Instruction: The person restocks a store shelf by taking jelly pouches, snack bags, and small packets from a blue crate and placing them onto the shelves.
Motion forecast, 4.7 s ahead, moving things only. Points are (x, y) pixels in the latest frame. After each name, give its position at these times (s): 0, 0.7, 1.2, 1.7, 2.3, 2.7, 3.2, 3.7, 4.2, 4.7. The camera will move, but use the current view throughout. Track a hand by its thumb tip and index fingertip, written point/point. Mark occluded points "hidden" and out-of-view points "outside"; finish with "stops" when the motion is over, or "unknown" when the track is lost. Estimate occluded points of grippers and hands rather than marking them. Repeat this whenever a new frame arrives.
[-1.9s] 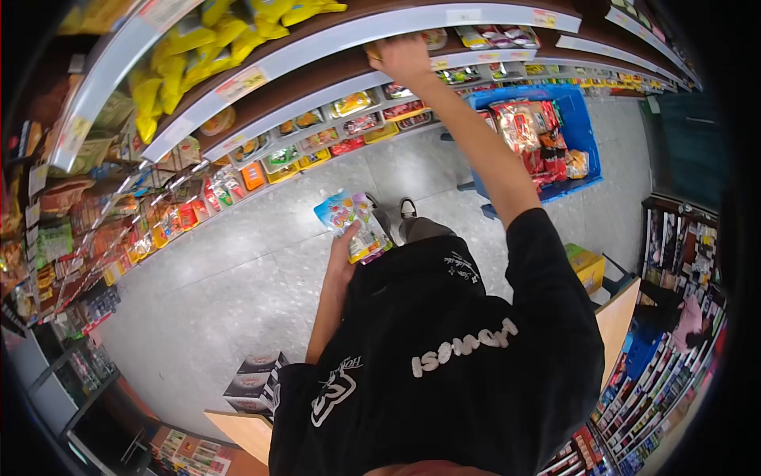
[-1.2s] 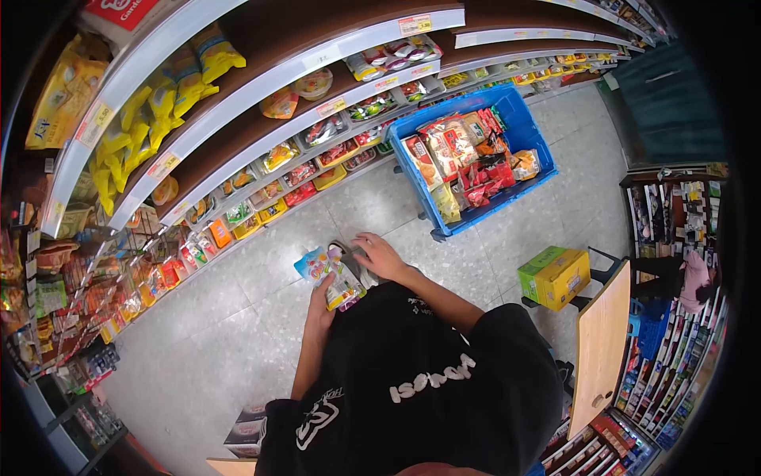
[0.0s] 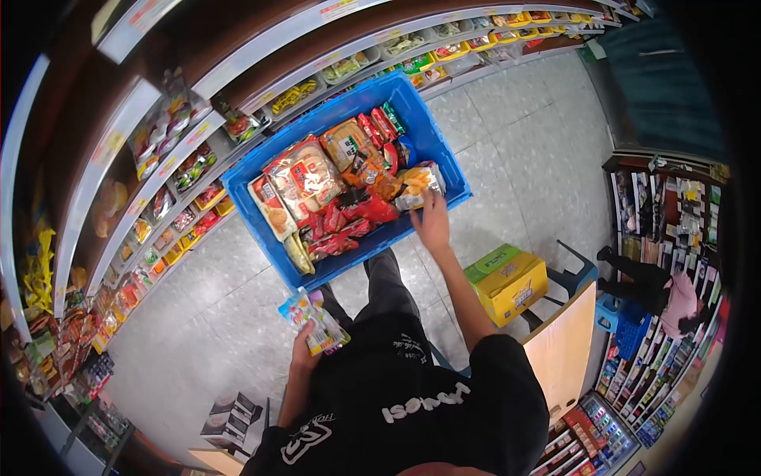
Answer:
blue jelly pouch: (310, 322) (331, 309) (333, 308) (284, 347) (208, 366) (202, 336) (182, 338) (163, 340) (144, 341) (122, 321)
purple jelly pouch: (332, 321) (352, 303) (354, 300) (302, 343) (216, 361) (207, 330) (188, 332) (168, 334) (149, 336) (124, 311)
left hand: (307, 321)/(318, 312) (332, 306)/(339, 300) (335, 306)/(341, 298) (285, 347)/(294, 336) (206, 366)/(213, 356) (201, 335)/(206, 328) (226, 348)/(233, 342) (211, 348)/(218, 342) (148, 346)/(156, 340) (119, 320)/(126, 312)
right hand: (410, 212)/(420, 191) (411, 213)/(418, 187) (416, 212)/(422, 187) (369, 287)/(359, 276) (257, 327)/(249, 322) (239, 308)/(242, 287) (244, 328)/(245, 298) (236, 325)/(241, 303) (88, 275)/(79, 262) (106, 181)/(114, 167)

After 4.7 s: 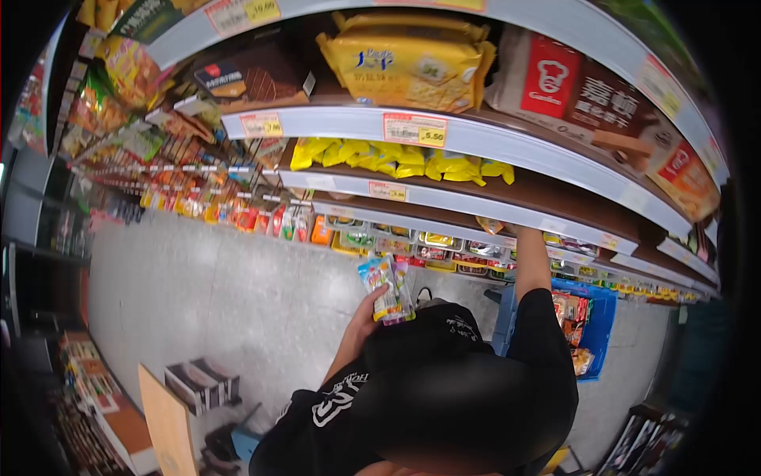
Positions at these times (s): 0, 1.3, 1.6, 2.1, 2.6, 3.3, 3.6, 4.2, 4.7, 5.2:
blue jelly pouch: (380, 288) (320, 279) (312, 273) (313, 264) (360, 270) (396, 281) (391, 283) (358, 249) (346, 245) hidden
purple jelly pouch: (402, 287) (338, 276) (328, 272) (331, 267) (381, 272) (556, 272) (449, 274) (364, 283) (351, 277) (355, 279)
red jelly cup: hidden (377, 202) (372, 201) (373, 201) (373, 201) (373, 201) (373, 201) (373, 201) (370, 205) (445, 215)
left hand: (384, 287)/(396, 287) (320, 272)/(333, 274) (313, 270)/(326, 272) (317, 267)/(328, 265) (364, 280)/(371, 270) (401, 292)/(409, 278) (391, 277)/(402, 275) (367, 278)/(371, 269) (350, 270)/(358, 268) (357, 271)/(363, 272)
right hand: (498, 190)/(500, 186) (365, 206)/(384, 193) (360, 210)/(382, 194) (341, 272)/(347, 263) (379, 282)/(383, 286) (552, 272)/(556, 273) (456, 275)/(459, 272) (376, 281)/(377, 276) (361, 207)/(372, 186) (443, 212)/(449, 198)

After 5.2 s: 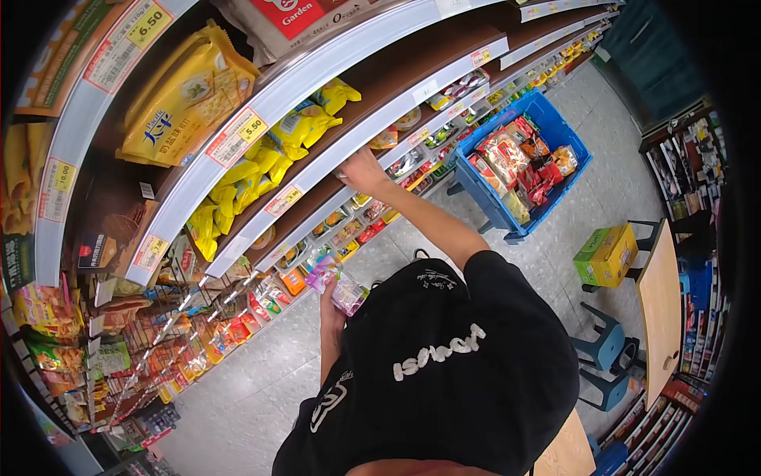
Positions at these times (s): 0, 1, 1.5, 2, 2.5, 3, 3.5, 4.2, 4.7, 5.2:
blue jelly pouch: hidden hidden hidden (270, 320) (292, 342) (285, 343) (280, 277) (273, 236) (270, 228) (270, 228)
purple jelly pouch: (338, 286) (326, 308) (312, 300) (281, 306) (258, 245) (252, 250) stops
orange mixed-fruit jelly cup: (263, 238) (280, 230) (324, 190) (318, 183) stops
left hand: (332, 279)/(338, 275) (321, 304)/(329, 297) (304, 298)/(309, 291) (270, 326)/(275, 312) (289, 346)/(290, 335) (282, 347)/(284, 336) (281, 304)/(275, 294) (265, 267)/(251, 256) (351, 309)/(348, 306) (424, 323)/(420, 320)
right hand: (341, 172)/(333, 158) (269, 233)/(260, 217) (306, 206)/(303, 185) (278, 319)/(273, 286) (238, 235)/(242, 224) (257, 296)/(250, 279) (290, 280)/(295, 273) (274, 223)/(271, 210) (400, 294)/(391, 281) (533, 306)/(533, 307)

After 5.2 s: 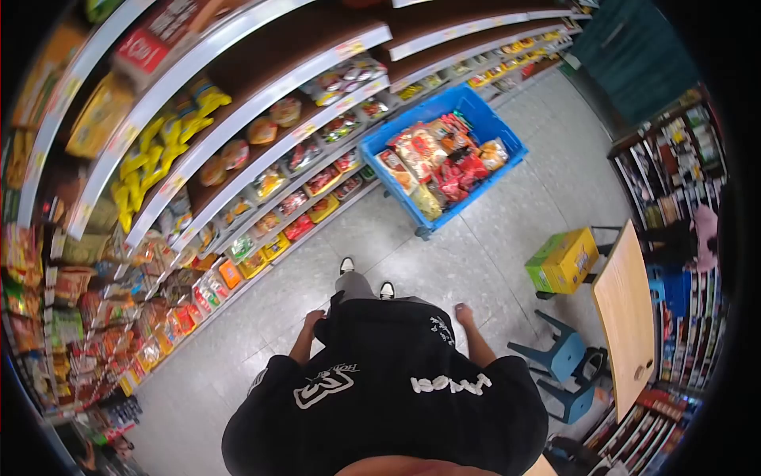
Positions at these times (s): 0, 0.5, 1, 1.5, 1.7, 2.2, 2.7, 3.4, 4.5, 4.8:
red snack bag: (471, 169) (471, 169) (471, 169) (468, 160) (467, 165) (476, 171) (453, 197) (458, 206) (467, 172) (464, 201)
orange snack bag: (458, 145) (458, 145) (458, 145) (458, 145) (458, 145) (458, 145) (458, 145) (468, 150) (491, 133) (496, 145)
left hand: (326, 315)/(325, 313) (364, 269)/(367, 271) (403, 225)/(404, 228) (419, 242)/(416, 244) (447, 238)/(445, 238) (461, 179)/(461, 182) (457, 187)/(450, 188) (454, 188)/(457, 171) (466, 154)/(479, 139) (466, 184)/(479, 175)
right hand: (452, 307)/(454, 308) (458, 295)/(459, 295) (499, 195)/(498, 197) (475, 166)/(478, 156) (478, 163)/(479, 154) (493, 164)/(489, 161) (471, 146)/(472, 143) (481, 152)/(479, 141) (524, 140)/(513, 127) (530, 147)/(515, 134)

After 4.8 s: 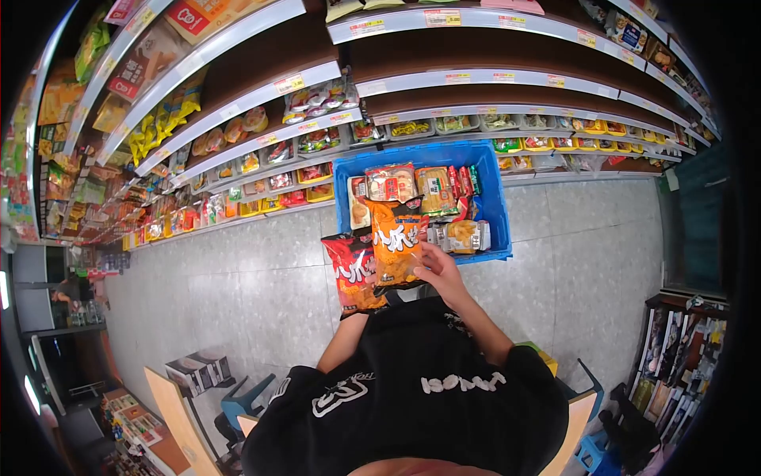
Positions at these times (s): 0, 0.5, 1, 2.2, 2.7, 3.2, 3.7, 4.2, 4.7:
red snack bag: (354, 271) (336, 291) (278, 325) (253, 258) (226, 254) (239, 256) (305, 283) (351, 299) (437, 281)
orange snack bag: (397, 242) (374, 271) (296, 308) (269, 253) (235, 268) (248, 274) (321, 307) (375, 316) (414, 286)
left hand: (357, 259)/(371, 259) (336, 279)/(346, 285) (284, 321)/(297, 322) (246, 258)/(264, 255) (224, 274)/(236, 259) (234, 273)/(246, 261) (303, 301)/(312, 288) (354, 318)/(358, 301) (382, 292)/(388, 284)
right hand: (416, 271)/(417, 244) (381, 297)/(382, 264) (307, 330)/(305, 306) (269, 269)/(275, 255) (230, 284)/(238, 270) (238, 292)/(250, 275) (312, 326)/(324, 307) (371, 335)/(384, 314) (414, 297)/(417, 291)

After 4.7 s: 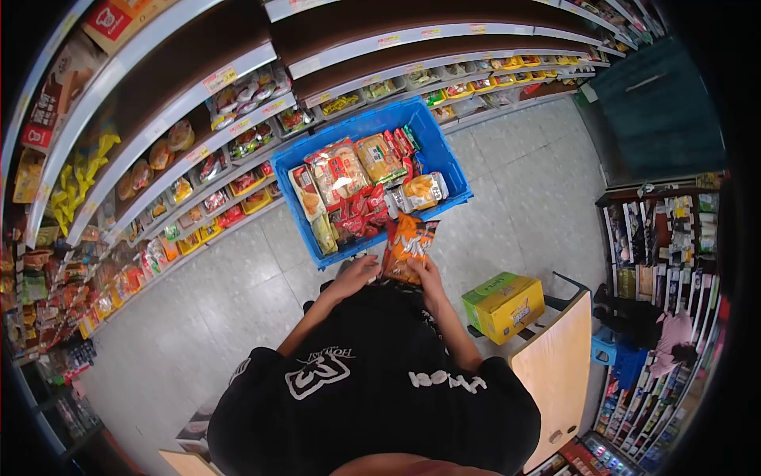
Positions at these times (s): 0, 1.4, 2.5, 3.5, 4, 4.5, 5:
red snack bag: (428, 236) (396, 138) (421, 141) (421, 141) (421, 141) (421, 141) hidden
orange snack bag: (408, 249) (408, 135) (402, 142) stops
small pale yellow packet: (323, 234) (323, 234) (323, 234) (323, 226) (312, 235) (369, 246) (236, 66)
small pale yellow packet: hidden hidden hidden hidden (327, 243) (356, 272) (305, 256)
left hand: (377, 268)/(376, 258) (401, 243)/(402, 243) (371, 251)/(365, 252) (336, 238)/(320, 231) (324, 248)/(308, 238) (372, 270)/(354, 265) (313, 259)/(305, 251)
right hand: (411, 260)/(409, 254) (405, 144)/(420, 139) (437, 194)/(439, 181) (462, 233)/(465, 223) (465, 213)/(464, 209) (379, 246)/(375, 234) (254, 72)/(251, 56)

